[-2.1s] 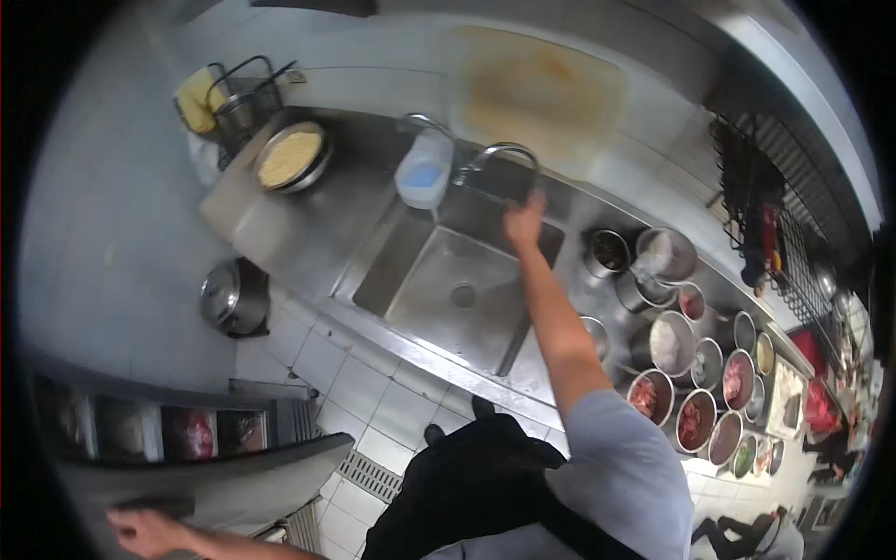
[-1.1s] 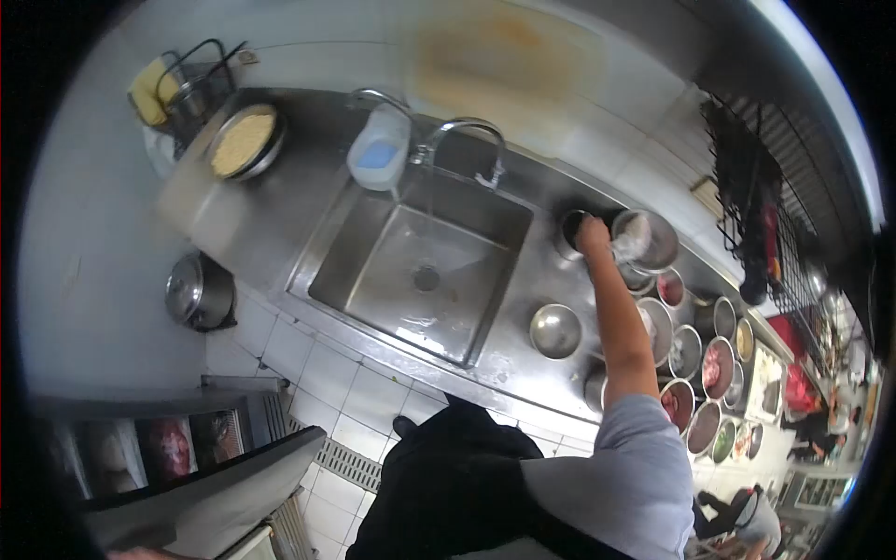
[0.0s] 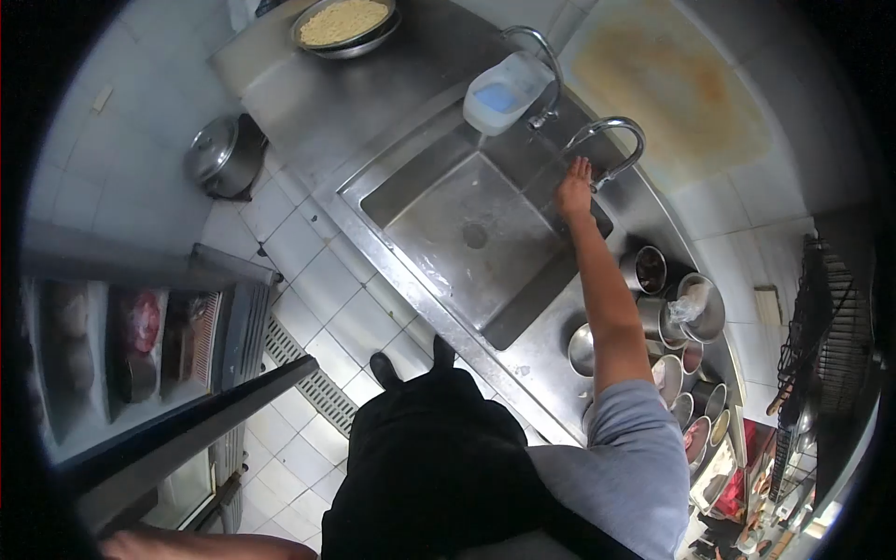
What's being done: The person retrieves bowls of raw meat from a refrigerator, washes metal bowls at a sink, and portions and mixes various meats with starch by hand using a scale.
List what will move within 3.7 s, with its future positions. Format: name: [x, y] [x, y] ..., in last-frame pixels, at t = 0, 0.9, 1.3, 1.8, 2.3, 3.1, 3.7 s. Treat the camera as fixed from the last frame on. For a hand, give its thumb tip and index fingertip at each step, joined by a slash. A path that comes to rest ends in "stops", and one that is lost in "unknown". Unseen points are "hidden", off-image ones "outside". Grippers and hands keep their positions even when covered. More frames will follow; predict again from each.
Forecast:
steel refrigerator door: [189, 445] [146, 452] [134, 491] [139, 520] outside hidden hidden
chrome faucet handle: [594, 185] [601, 187] [604, 188] [618, 178] [593, 191] stops
right hand: [567, 174]/[579, 155] [549, 163]/[542, 155] [605, 185]/[586, 172] [638, 181]/[628, 166] [425, 267]/[436, 248] [412, 285]/[420, 255] [410, 289]/[420, 256]

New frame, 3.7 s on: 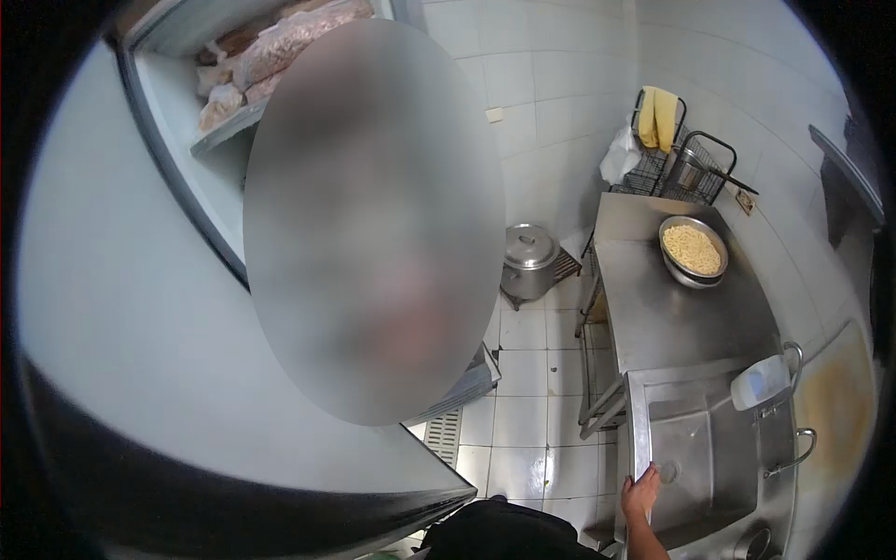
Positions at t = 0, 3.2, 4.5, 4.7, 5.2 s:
steel refrigerator door: [168, 343] hidden hidden hidden outside

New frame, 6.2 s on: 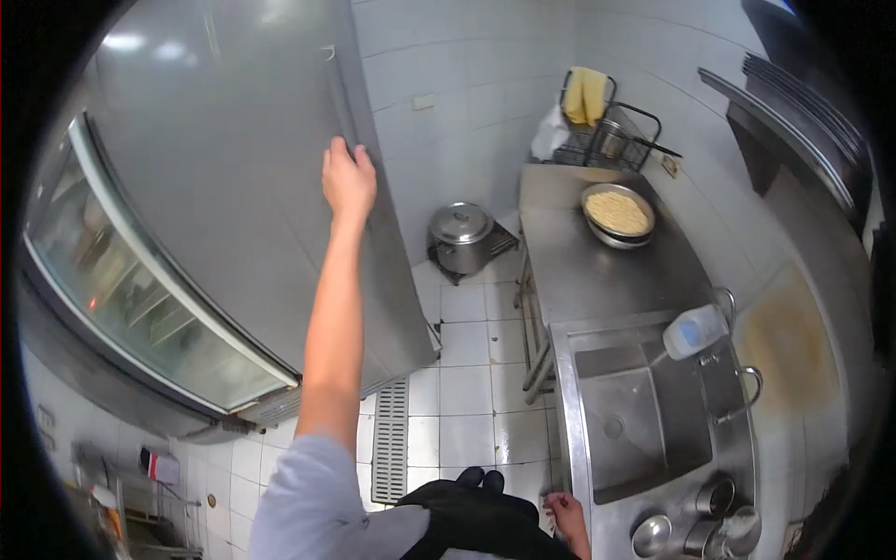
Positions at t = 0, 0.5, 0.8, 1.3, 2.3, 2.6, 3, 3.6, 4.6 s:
steel refrigerator door: [238, 189] [113, 365] [86, 339] [86, 339] [86, 339] [86, 339] [86, 339] [86, 339] hidden
steel pot of white meat strips: hidden hidden [216, 175] [209, 175] [270, 145] [331, 152] [317, 154] [211, 169] hidden
steel pot full of pink meat: hidden hidden [226, 139] [226, 139] [236, 145] [232, 144] [222, 180] [209, 325] [374, 498]
left hand: [357, 146]/[344, 150] [112, 524]/[109, 503] [142, 466]/[123, 457] [202, 218]/[199, 211] [235, 140]/[227, 135] [224, 130]/[209, 143] [199, 179]/[190, 190] [199, 362]/[182, 366] [317, 502]/[322, 482]
right hand: [551, 494]/[548, 494] [510, 318]/[508, 316] [316, 214]/[316, 206] [218, 172]/[231, 160] [315, 165]/[342, 142] [385, 179]/[403, 152] [364, 173]/[383, 148] [196, 158]/[216, 145] [423, 528]/[436, 491]

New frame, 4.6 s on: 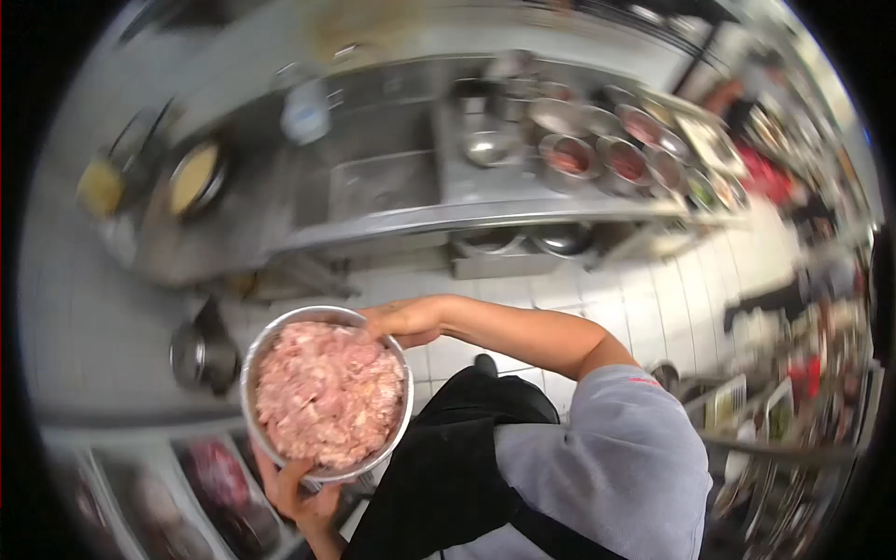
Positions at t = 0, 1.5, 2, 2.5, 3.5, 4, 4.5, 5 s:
steel pot full of pink meat: [328, 393] [665, 292] [648, 193] [627, 176] [628, 163] stops
steel pot with frosty bottom: [665, 172] [660, 174] [626, 98] [611, 115] [656, 114] [672, 112] [683, 93] [638, 86]
left hand: [347, 465]/[309, 455] [639, 160]/[630, 156] [548, 88]/[542, 92] [516, 125]/[511, 133] [573, 114]/[566, 120] [621, 87]/[619, 84] [687, 97]/[694, 95] [593, 64]/[594, 56]
right hand: [357, 333]/[330, 330] [675, 322]/[665, 320] [664, 213]/[663, 221] [648, 187]/[646, 185] [664, 142]/[661, 136] [604, 148]/[604, 141] [649, 111]/[644, 108] [638, 179]/[634, 172]

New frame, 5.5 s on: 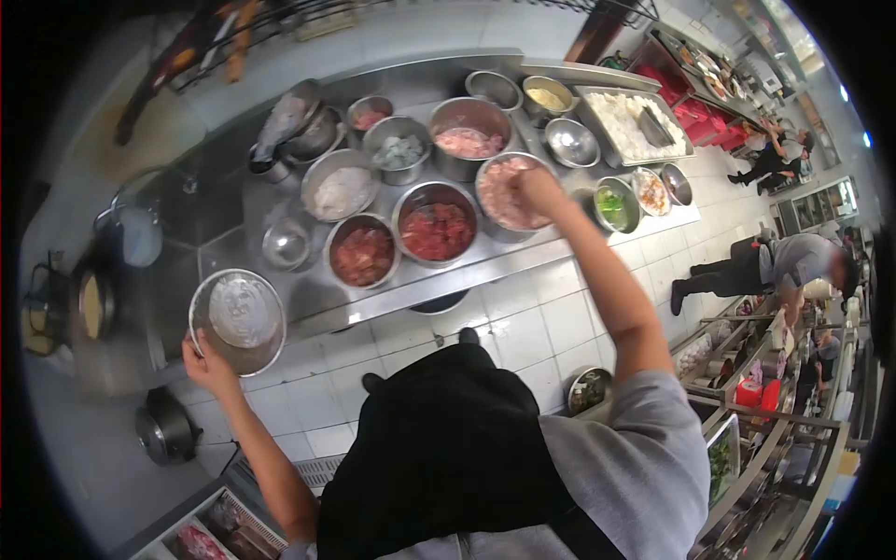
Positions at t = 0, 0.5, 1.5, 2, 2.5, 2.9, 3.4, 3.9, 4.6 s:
steel pot with frosty bottom: [238, 322] [179, 327] [178, 262] [195, 243] [184, 257] [182, 250] [176, 247] [169, 282] [177, 287]
left hand: [199, 325]/[197, 322] [156, 337]/[160, 341] [160, 255]/[158, 259] [177, 227]/[181, 214] [182, 232]/[188, 225] [178, 231]/[184, 220] [177, 232]/[182, 223] [188, 284]/[192, 265] [162, 278]/[164, 261]
right hand: [521, 187]/[515, 185] [309, 228]/[304, 215] [131, 213]/[126, 211] [196, 281]/[199, 271] [203, 273]/[199, 260] [174, 281]/[176, 267] [183, 276]/[185, 270] [138, 242]/[136, 223] [146, 240]/[150, 239]

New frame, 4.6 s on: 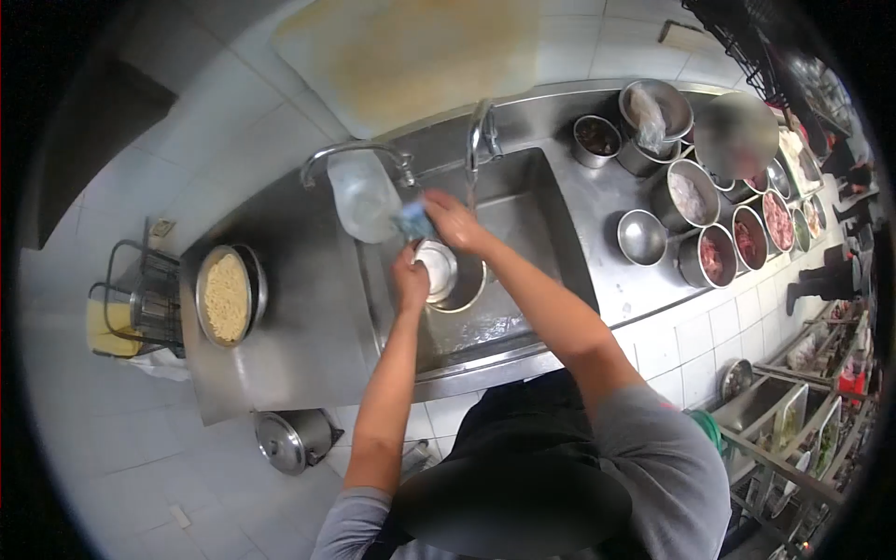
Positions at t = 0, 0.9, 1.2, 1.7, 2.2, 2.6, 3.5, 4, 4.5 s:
steel pot with frosty bottom: [448, 274] [476, 243] [475, 223] [486, 237] [489, 232] [477, 228] [467, 230] [479, 227] [491, 242]
blue sponge: [412, 221] [455, 281] [464, 266] hidden hidden hidden [468, 285] hidden hidden
left hand: [416, 261]/[420, 237] [464, 213]/[476, 199] [458, 208]/[466, 188] [482, 211]/[499, 201] [481, 205]/[491, 195] [458, 206]/[469, 188] [448, 215]/[452, 198] [456, 216]/[465, 191] [475, 224]/[490, 204]
right hand: [425, 203]/[419, 203] [473, 288]/[456, 267] [468, 269]/[460, 247] [445, 279]/[440, 254] [452, 270]/[451, 256] [453, 271]/[441, 251] [476, 258]/[483, 254] [464, 268]/[458, 261] [452, 249]/[446, 245]

